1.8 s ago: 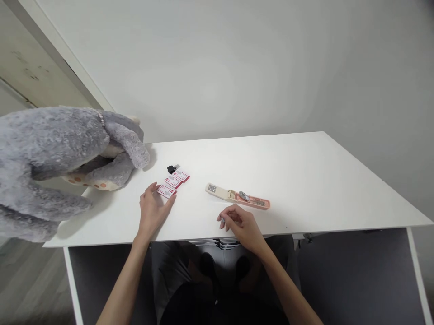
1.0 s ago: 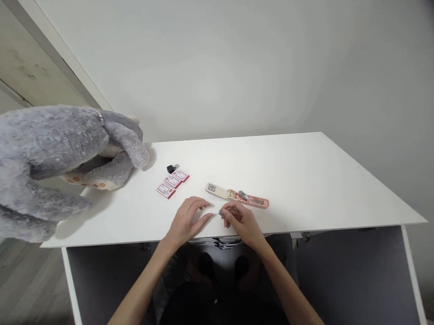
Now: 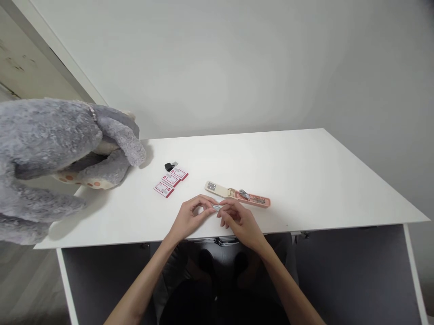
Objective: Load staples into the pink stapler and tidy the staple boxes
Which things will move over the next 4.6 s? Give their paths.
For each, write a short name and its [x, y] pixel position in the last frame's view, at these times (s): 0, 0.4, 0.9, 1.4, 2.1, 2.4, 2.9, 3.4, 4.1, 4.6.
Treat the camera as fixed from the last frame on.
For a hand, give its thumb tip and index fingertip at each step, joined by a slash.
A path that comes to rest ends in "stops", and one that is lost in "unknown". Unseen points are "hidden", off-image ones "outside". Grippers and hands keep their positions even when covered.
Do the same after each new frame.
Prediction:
pink stapler: [237, 195] [237, 195] [237, 195] [237, 195] [237, 195] [236, 196] [237, 196] [238, 196] [224, 191] [222, 193]
silver strip of staples: [217, 208] [217, 211] [219, 209] [234, 206] [243, 192] [241, 191] [242, 192] [242, 194] hidden hidden
left hand: [216, 209]/[213, 212] [217, 212]/[213, 214] [217, 210]/[215, 213] [208, 202]/[208, 194] [214, 204]/[215, 188] [214, 204]/[216, 188] [214, 205]/[215, 188] [213, 205]/[216, 189] [215, 208]/[219, 192] [216, 208]/[216, 191]
right hand: [221, 212]/[219, 206] [218, 214]/[218, 211] [221, 211]/[220, 210] [237, 209]/[235, 205] [246, 194]/[245, 192] [244, 194]/[244, 191] [244, 195]/[244, 193] [259, 203]/[265, 190] [222, 192]/[221, 185] [220, 196]/[220, 183]

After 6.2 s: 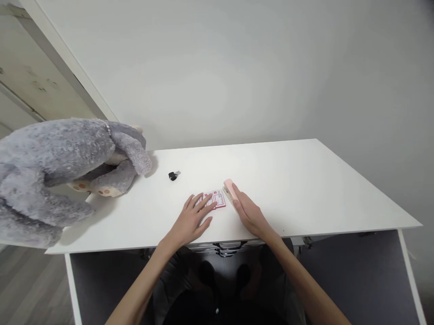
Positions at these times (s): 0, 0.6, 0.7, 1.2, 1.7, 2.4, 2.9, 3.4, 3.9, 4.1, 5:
red and white staple box: [184, 204] [204, 214] [204, 214] [200, 207] [210, 204] [220, 198] stops
red and white staple box: [209, 200] [214, 208] [214, 207] [213, 200] [222, 200] [221, 208] hidden hidden hidden hidden hidden
red and white staple box: [218, 199] [224, 203] [224, 204] [225, 207] [225, 207] [225, 207] hidden hidden hidden hidden hidden
small black and metal staple remover: [174, 175] [174, 175] [174, 175] [174, 175] [174, 175] [174, 175] [174, 175] [174, 175] [174, 175] [174, 175] [186, 177]
left hand: [210, 218]/[218, 204] [215, 221]/[217, 198] [215, 219]/[213, 195] [212, 210]/[209, 186] [223, 213]/[221, 184] [210, 192]/[205, 186] [220, 197]/[214, 188] [213, 199]/[213, 192] [216, 201]/[215, 191] [215, 199]/[213, 191] [188, 189]/[187, 173]

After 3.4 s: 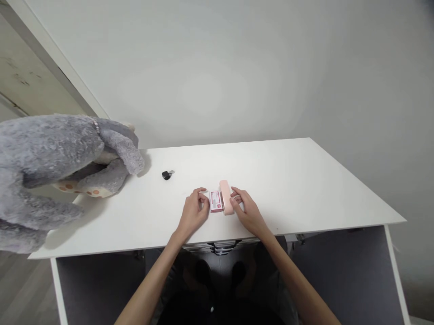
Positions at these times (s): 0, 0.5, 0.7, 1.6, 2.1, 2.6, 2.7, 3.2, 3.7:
small black and metal staple remover: [167, 174] [167, 174] [167, 174] [179, 177] [210, 187] [214, 187] stops
left hand: [207, 199]/[207, 192] [210, 201]/[209, 191] [208, 200]/[207, 191] [182, 189]/[181, 173] [200, 200]/[208, 181] [203, 202]/[210, 184] [204, 202]/[211, 185] [192, 194]/[195, 185] [185, 192]/[187, 186]
right hand: [233, 199]/[230, 189] [233, 200]/[230, 190] [233, 199]/[230, 189] [234, 198]/[231, 190] [233, 198]/[230, 190] [233, 198]/[230, 190] [233, 199]/[230, 190] [230, 202]/[229, 190] [219, 207]/[215, 194]

